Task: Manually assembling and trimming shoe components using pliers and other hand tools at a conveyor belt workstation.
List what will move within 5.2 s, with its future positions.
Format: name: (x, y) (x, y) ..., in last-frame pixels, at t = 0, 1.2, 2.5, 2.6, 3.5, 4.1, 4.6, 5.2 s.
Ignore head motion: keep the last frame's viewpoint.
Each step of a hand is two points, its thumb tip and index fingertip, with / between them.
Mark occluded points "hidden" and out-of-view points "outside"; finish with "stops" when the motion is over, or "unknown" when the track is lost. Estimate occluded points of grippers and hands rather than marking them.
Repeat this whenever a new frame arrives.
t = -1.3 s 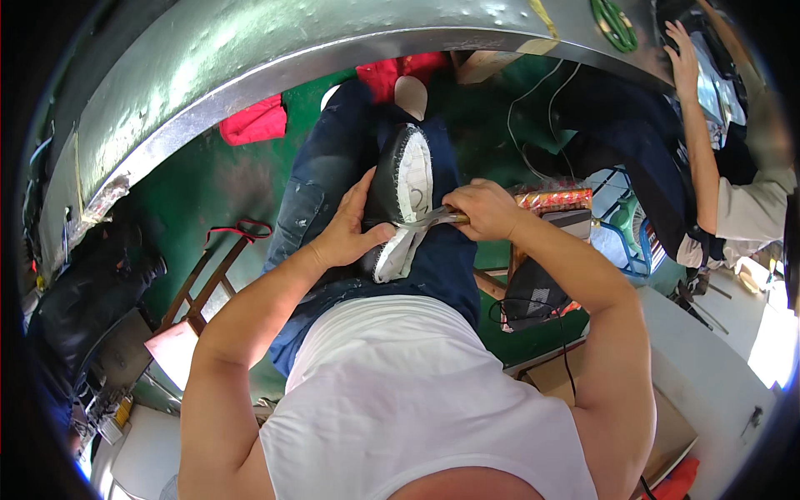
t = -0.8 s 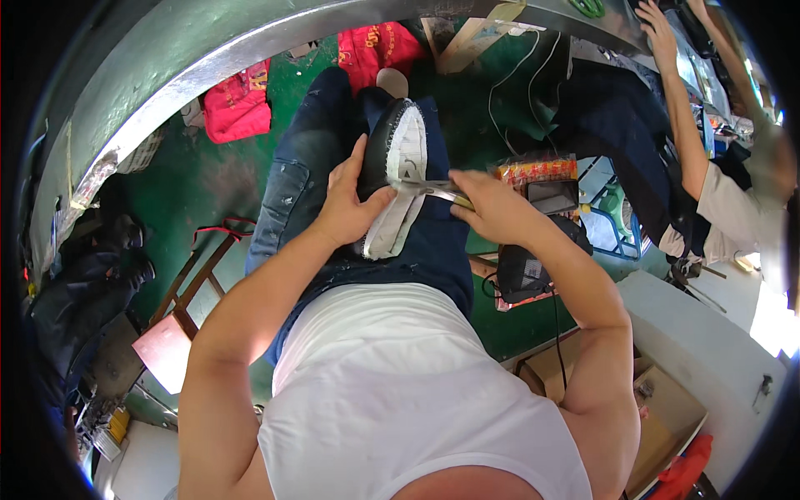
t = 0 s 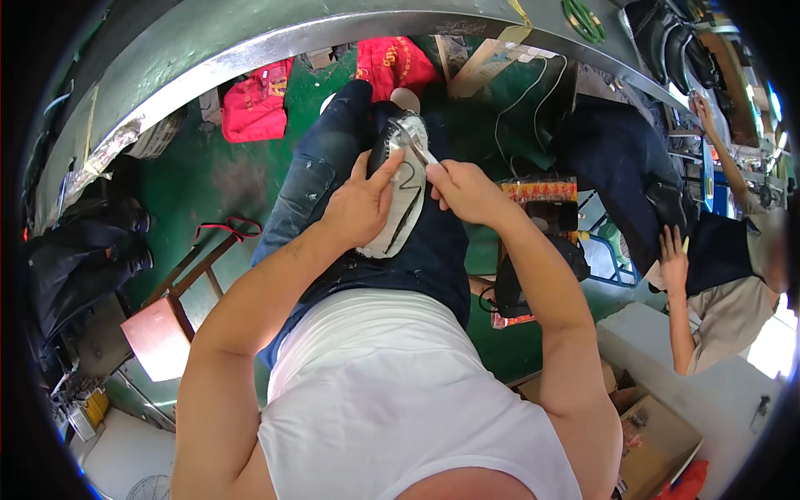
black shoe upper on a last with white insole: (400, 187) (395, 185) (392, 179) (378, 181) (365, 188) (380, 181) stops
metal lasting pliers with yellow handles: (422, 154) (419, 161) (426, 207) (435, 209) (465, 196) (412, 207) (418, 203) (401, 216)
left hand: (387, 185)/(398, 150) (392, 191)/(359, 151) (380, 181)/(355, 158) (380, 131)/(366, 137) (354, 225)/(350, 187) (383, 230)/(348, 183) (386, 234)/(344, 174) (342, 171)/(357, 167)
right hand: (432, 164)/(434, 183) (431, 183)/(435, 195) (426, 226)/(433, 240) (438, 217)/(429, 235) (454, 217)/(445, 214) (441, 221)/(435, 193) (446, 219)/(438, 193) (410, 232)/(418, 220)

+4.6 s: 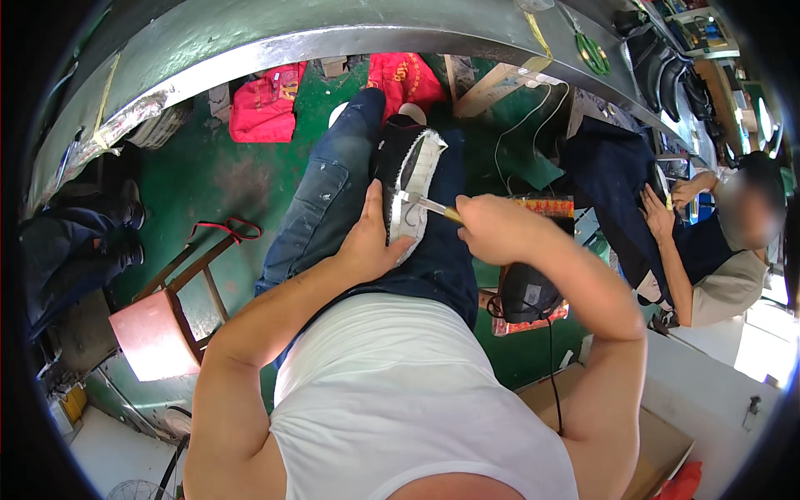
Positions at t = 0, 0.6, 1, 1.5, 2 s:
metal lasting pliers with yellow handles: (440, 209) (421, 221) (437, 207) (442, 197) (421, 168)
left hand: (404, 238)/(367, 177) (366, 174)/(376, 173) (375, 181)/(375, 164) (398, 205)/(405, 169) (395, 205)/(401, 169)
right hand: (467, 224)/(458, 201) (429, 237)/(436, 226) (456, 231)/(461, 198) (452, 223)/(456, 219) (428, 183)/(442, 189)

